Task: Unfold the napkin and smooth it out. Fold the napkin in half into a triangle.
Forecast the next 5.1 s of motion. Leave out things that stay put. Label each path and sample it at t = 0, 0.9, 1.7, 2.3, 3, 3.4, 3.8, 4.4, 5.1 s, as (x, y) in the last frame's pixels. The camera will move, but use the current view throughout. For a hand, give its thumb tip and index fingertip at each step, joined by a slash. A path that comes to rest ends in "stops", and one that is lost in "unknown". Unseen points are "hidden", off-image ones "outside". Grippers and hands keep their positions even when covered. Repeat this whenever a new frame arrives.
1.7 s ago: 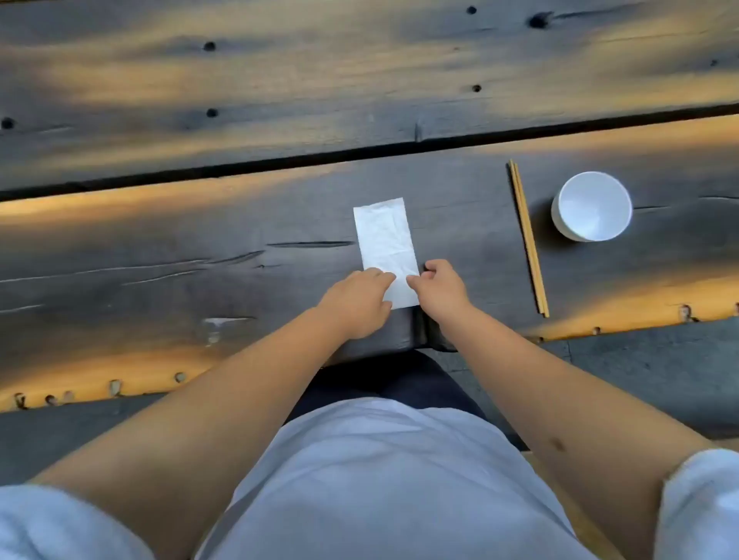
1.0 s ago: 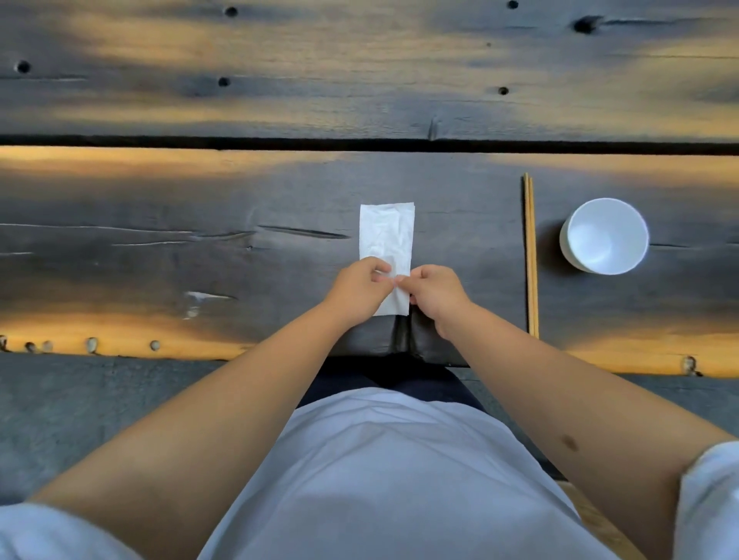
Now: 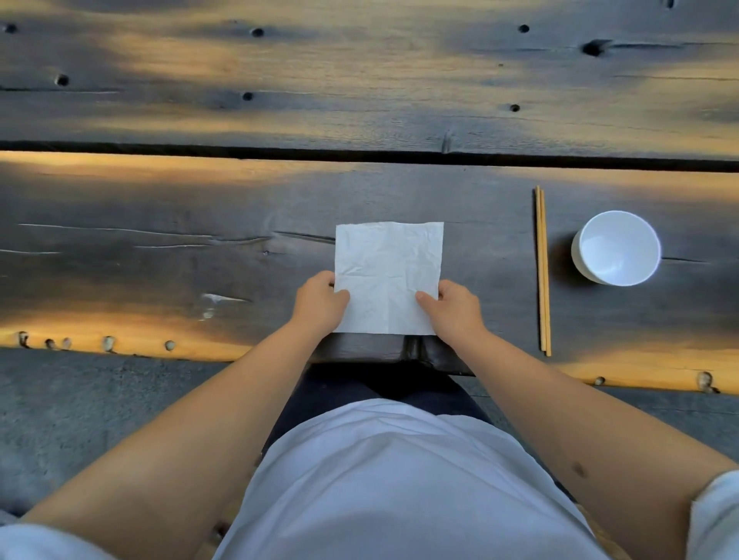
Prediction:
white paper napkin: (388, 278) (392, 276) (392, 276) (392, 276) (395, 263) (395, 267) (394, 266) (395, 265) (394, 257)
left hand: (341, 292)/(343, 292) (358, 322)/(345, 274) (381, 277)/(361, 232) (379, 275)/(366, 225) (351, 312)/(354, 283) (361, 333)/(366, 284) (369, 305)/(361, 259) (374, 350)/(386, 300) (363, 305)/(365, 279)
right hand: (421, 291)/(424, 299) (406, 326)/(409, 278) (403, 274)/(425, 233) (412, 269)/(431, 228) (427, 321)/(437, 279) (419, 336)/(421, 287) (410, 315)/(421, 269) (421, 328)/(419, 293) (417, 294)/(420, 300)

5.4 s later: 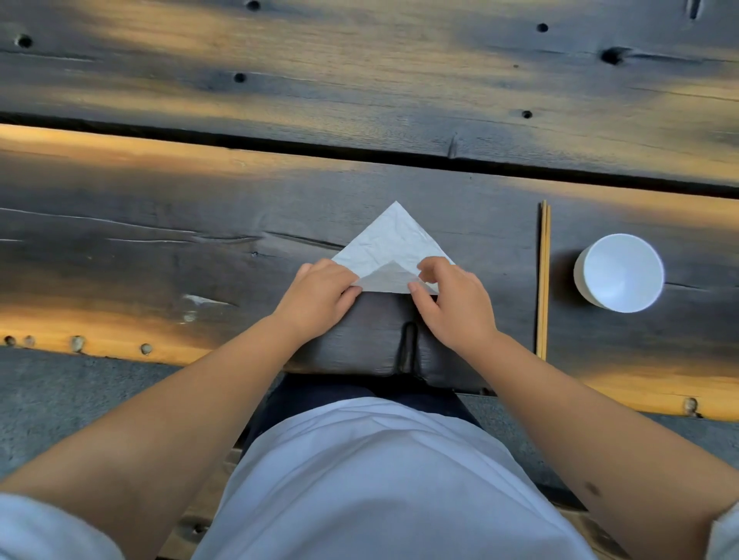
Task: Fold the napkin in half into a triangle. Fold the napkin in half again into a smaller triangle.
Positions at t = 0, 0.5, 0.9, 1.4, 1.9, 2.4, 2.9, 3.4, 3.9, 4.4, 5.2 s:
white paper napkin: (394, 256) (397, 248) (394, 245) (395, 245) (392, 248) (394, 249) (395, 250) (394, 248) (381, 242) (400, 235) (390, 237)
left hand: (354, 288)/(347, 297) (365, 259)/(350, 269) (359, 241)/(354, 251) (363, 251)/(346, 224) (376, 298)/(358, 249) (343, 289)/(312, 248) (326, 280)/(319, 269) (344, 316)/(336, 269) (379, 310)/(371, 259) (377, 287)/(358, 239) (379, 293)/(371, 242)
right hand: (415, 284)/(421, 272) (433, 247)/(435, 257) (428, 230)/(430, 237) (426, 232)/(441, 215) (409, 284)/(418, 240) (442, 271)/(466, 232) (463, 269)/(471, 258) (447, 306)/(454, 262) (396, 263)/(389, 224) (409, 258)/(422, 219) (409, 289)/(414, 243)

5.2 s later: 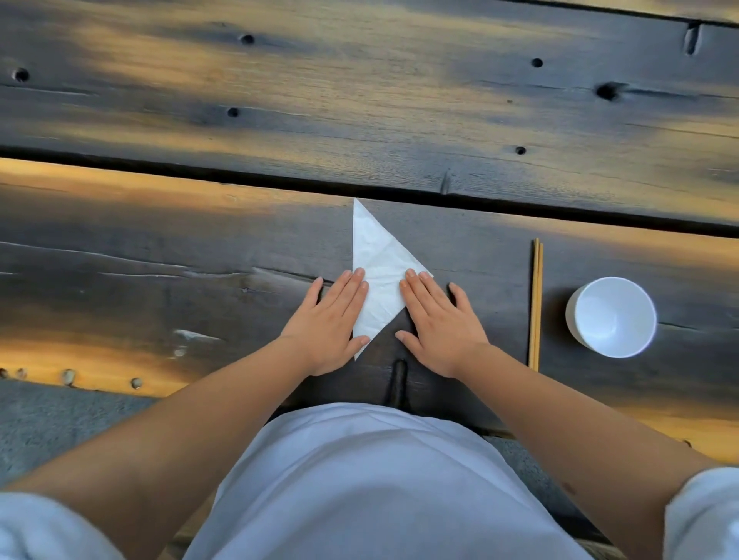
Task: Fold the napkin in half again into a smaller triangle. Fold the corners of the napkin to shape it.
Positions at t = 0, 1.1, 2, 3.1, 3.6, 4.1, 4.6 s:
white paper napkin: (381, 275) (376, 281) (353, 334) (349, 319) (352, 317) (354, 309) (351, 300)
left hand: (368, 332)/(362, 280) (345, 391)/(355, 344) (315, 398)/(334, 390) (321, 341)/(325, 315) (333, 346)/(323, 342) (330, 323)/(321, 335) (331, 312)/(318, 324)
right hand: (399, 328)/(406, 280) (397, 352)/(400, 304) (370, 418)/(372, 357) (373, 350)/(380, 359) (374, 333)/(387, 349) (375, 320)/(388, 332) (361, 303)/(374, 307)

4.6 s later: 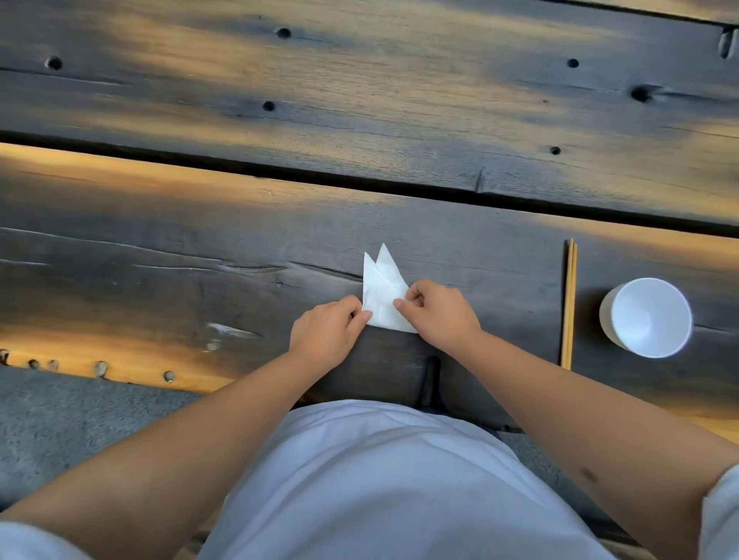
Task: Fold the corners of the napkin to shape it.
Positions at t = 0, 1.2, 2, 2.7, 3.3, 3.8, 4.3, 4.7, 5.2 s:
left hand: (367, 308)/(353, 320) (363, 306)/(361, 311) (360, 301)/(354, 293) (359, 304)/(354, 296) (361, 310)/(354, 297) (355, 310)/(353, 296) (356, 335)/(357, 304) (371, 319)/(371, 276) (386, 301)/(378, 256)
right hand: (397, 300)/(409, 304) (383, 276)/(392, 283) (380, 261)/(391, 268) (377, 262)/(391, 269) (378, 258)/(387, 264) (376, 261)/(373, 245) (376, 295)/(380, 255) (391, 361)/(397, 307) (404, 358)/(409, 311)

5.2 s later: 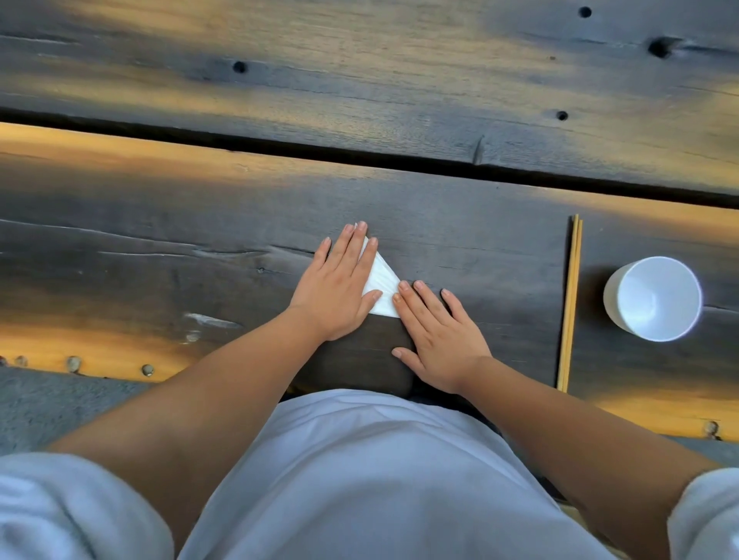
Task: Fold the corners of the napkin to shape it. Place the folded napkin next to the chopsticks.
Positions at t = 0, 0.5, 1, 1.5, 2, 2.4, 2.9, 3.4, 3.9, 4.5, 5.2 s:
white paper napkin: (381, 285) (380, 282) (381, 286) (376, 285) (376, 285) (375, 284) (379, 304) (377, 301) (356, 300) (342, 315) (386, 300)
left hand: (377, 286)/(367, 237) (380, 280)/(369, 231) (371, 285)/(359, 237) (351, 295)/(352, 246) (355, 307)/(352, 248) (337, 301)/(324, 281) (360, 313)/(356, 319) (360, 301)/(356, 304) (339, 287)/(354, 271) (333, 258)/(330, 261) (405, 237)/(400, 248)
right hand: (397, 346)/(402, 295) (387, 354)/(397, 301) (402, 366)/(411, 316) (409, 368)/(416, 318) (408, 370)/(414, 318) (399, 339)/(409, 293) (397, 325)/(406, 306) (395, 301)/(408, 284) (360, 330)/(360, 335) (360, 349)/(353, 355) (406, 356)/(395, 361)

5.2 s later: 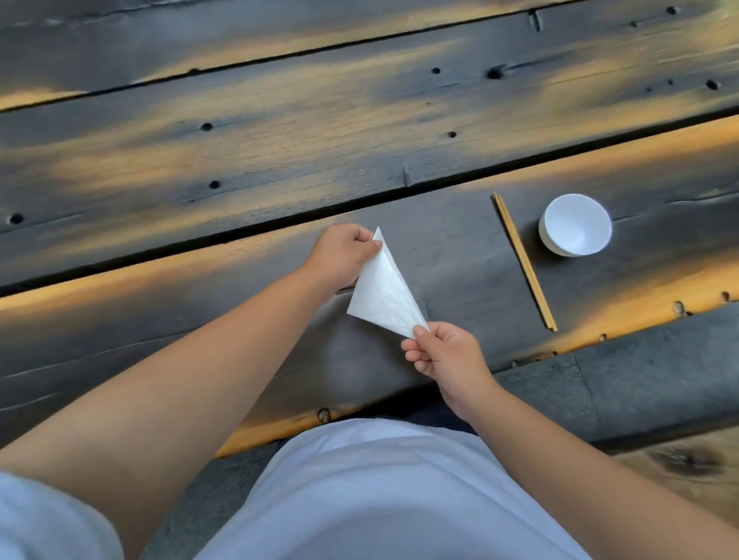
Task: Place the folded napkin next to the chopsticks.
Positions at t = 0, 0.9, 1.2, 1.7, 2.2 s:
white paper napkin: (383, 294) (484, 269) stops
left hand: (378, 242)/(377, 250) (483, 228)/(478, 234) (489, 227)/(488, 231) (485, 229)/(484, 227) (484, 228)/(480, 229)
right hand: (415, 328)/(408, 336) (513, 299)/(509, 305) (516, 301)/(512, 306) (517, 304)/(512, 313) (517, 305)/(518, 325)

